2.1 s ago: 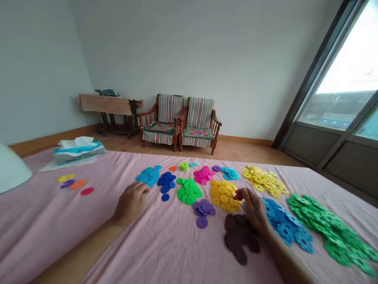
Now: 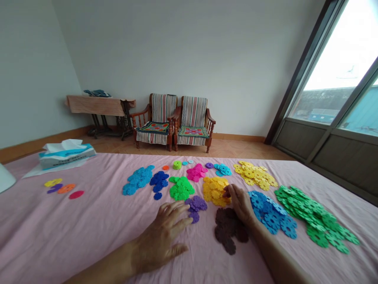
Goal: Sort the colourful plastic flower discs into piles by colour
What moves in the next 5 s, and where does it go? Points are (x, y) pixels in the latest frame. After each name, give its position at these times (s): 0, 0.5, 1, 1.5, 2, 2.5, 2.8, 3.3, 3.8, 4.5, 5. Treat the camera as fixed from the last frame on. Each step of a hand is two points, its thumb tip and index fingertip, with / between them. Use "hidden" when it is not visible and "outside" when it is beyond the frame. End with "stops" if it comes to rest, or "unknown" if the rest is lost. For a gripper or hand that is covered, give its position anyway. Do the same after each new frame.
large blue flower discs bunch: (270, 213) (270, 213) (270, 213) (270, 213) (257, 211) (236, 206) (199, 217) (196, 217) stops
light blue flower discs bunch: (138, 180) (138, 180) (138, 180) (138, 180) (138, 180) (138, 180) (138, 180) (143, 177) (146, 192) (152, 217) (152, 217)
golden yellow flower discs bunch: (215, 190) (215, 190) (215, 190) (215, 190) (215, 190) (215, 190) (215, 190) (204, 187) (200, 189) (197, 207) (197, 207)
pink flower discs bunch: (197, 172) (197, 172) (197, 172) (197, 172) (197, 172) (197, 172) (197, 172) (197, 172) (197, 172) (197, 172) (191, 179)
left hand: (189, 253)/(196, 222) (186, 257)/(195, 233) (186, 255)/(195, 232) (185, 256)/(195, 233) (185, 254)/(194, 233) (185, 253)/(195, 233) (179, 238)/(182, 240) (155, 170)/(152, 165) (170, 199)/(171, 186) (187, 160)/(185, 157) (178, 181)/(185, 177)
right hand: (230, 186)/(223, 191) (229, 186)/(224, 193) (228, 187)/(225, 196) (231, 186)/(229, 193) (253, 190)/(263, 194) (226, 192)/(233, 192) (202, 200)/(199, 194) (217, 177)/(222, 175) (192, 201)/(192, 190) (209, 157)/(216, 159) (193, 182)/(191, 177)

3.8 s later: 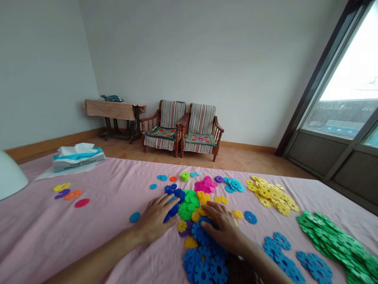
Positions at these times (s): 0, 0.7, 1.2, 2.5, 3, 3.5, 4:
light blue flower discs bunch: (152, 205) (157, 235) (157, 235) hidden hidden hidden hidden
golden yellow flower discs bunch: (211, 208) (207, 227) (207, 227) hidden hidden hidden hidden
pink flower discs bunch: (206, 185) (206, 185) (200, 193) (208, 229) stops
large yellow flower discs bunch: (272, 195) (272, 195) (272, 195) (271, 197) (239, 218) stops
left hand: (178, 217)/(179, 200) (196, 171)/(194, 168) (186, 195)/(194, 191) (166, 214)/(170, 215) (165, 215)/(168, 218) (164, 215)/(168, 218) (173, 218)/(174, 216)
right hand: (203, 223)/(202, 208) (220, 170)/(226, 171) (203, 197)/(201, 192) (247, 186)/(252, 183) (250, 185)/(254, 181) (258, 185)/(266, 186) (252, 211)/(247, 204)

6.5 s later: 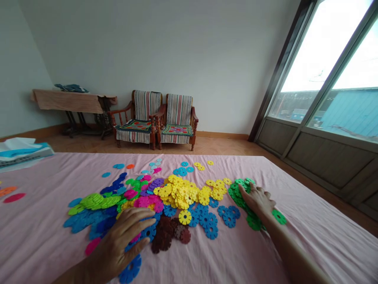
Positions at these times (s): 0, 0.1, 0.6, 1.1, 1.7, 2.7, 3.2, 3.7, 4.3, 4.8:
large green flower discs bunch: (251, 201) (243, 202) (204, 206) hidden hidden hidden hidden hidden hidden hidden
left hand: (146, 241)/(155, 223) (152, 245)/(161, 228) (181, 264)/(192, 249) (250, 246)/(249, 224) (171, 204)/(177, 201) (150, 220)/(160, 216) (136, 206)/(140, 196) (135, 206)/(140, 194) (214, 234)/(219, 219) (257, 234)/(249, 216)
right hand: (241, 184)/(251, 183) (232, 184)/(242, 181) (201, 181)/(204, 175) (228, 185)/(231, 178) (200, 198)/(196, 189) (217, 184)/(216, 184) (214, 179)/(210, 174) (198, 182)/(196, 180) (255, 217)/(240, 198) (273, 226)/(260, 207)

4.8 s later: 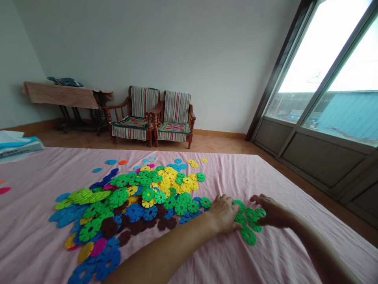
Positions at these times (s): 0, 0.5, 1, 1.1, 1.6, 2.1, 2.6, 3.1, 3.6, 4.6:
green flower disc: hidden (246, 237) (246, 237) (246, 237) (246, 237) (246, 237) (246, 237) (248, 236) (236, 224) (198, 192)
left hand: (245, 230)/(238, 213) (224, 206)/(225, 209) (157, 192)/(162, 183) (148, 200)/(152, 191) (120, 211)/(124, 205) (120, 212)/(125, 206) (119, 212)/(124, 206) (118, 214)/(123, 207) (120, 215)/(126, 208) outside/(118, 254)
right hand: (261, 223)/(250, 204) (228, 213)/(222, 202) (226, 206)/(226, 202) (229, 216)/(230, 205) (229, 211)/(228, 205) (217, 202)/(221, 196) (256, 214)/(253, 208) (256, 238)/(250, 230) (237, 229)/(236, 222) (197, 196)/(201, 194)

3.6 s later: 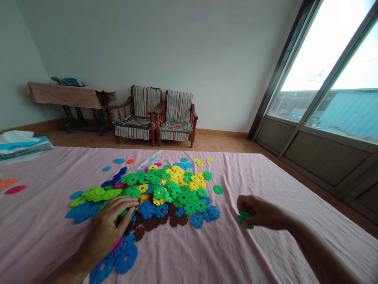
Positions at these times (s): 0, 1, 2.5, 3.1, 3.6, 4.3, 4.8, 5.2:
green flower disc: (245, 219) (206, 190) hidden hidden hidden hidden hidden hidden
left hand: (133, 211)/(138, 205) (104, 279)/(134, 248) (123, 162)/(121, 159) (122, 162)/(122, 161) (141, 166)/(144, 164) (158, 167)/(159, 165) (143, 170)/(152, 170) (132, 163)/(130, 163)
right hand: (247, 225)/(245, 217) (205, 194)/(209, 191) (166, 211)/(161, 192) (164, 211)/(161, 195) (163, 209)/(163, 195) (163, 207)/(162, 194) stops

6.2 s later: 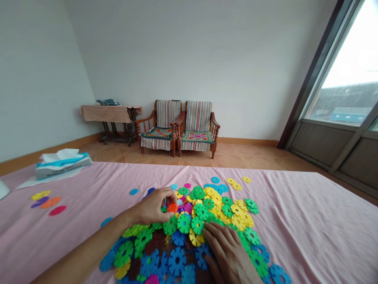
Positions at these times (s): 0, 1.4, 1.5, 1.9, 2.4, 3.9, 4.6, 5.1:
small orange flower disc: (172, 208) (176, 226) stops
left hand: (171, 214)/(175, 208) (178, 218)/(180, 217) (176, 213)/(178, 214) (173, 206)/(175, 209) (168, 199)/(171, 203) unknown
right hand: (206, 254)/(200, 233) (236, 178)/(244, 174) (235, 175)/(242, 173) (222, 193)/(222, 188) (206, 187)/(206, 185) (222, 176)/(228, 172) (191, 249)/(188, 207) outside/(244, 228)

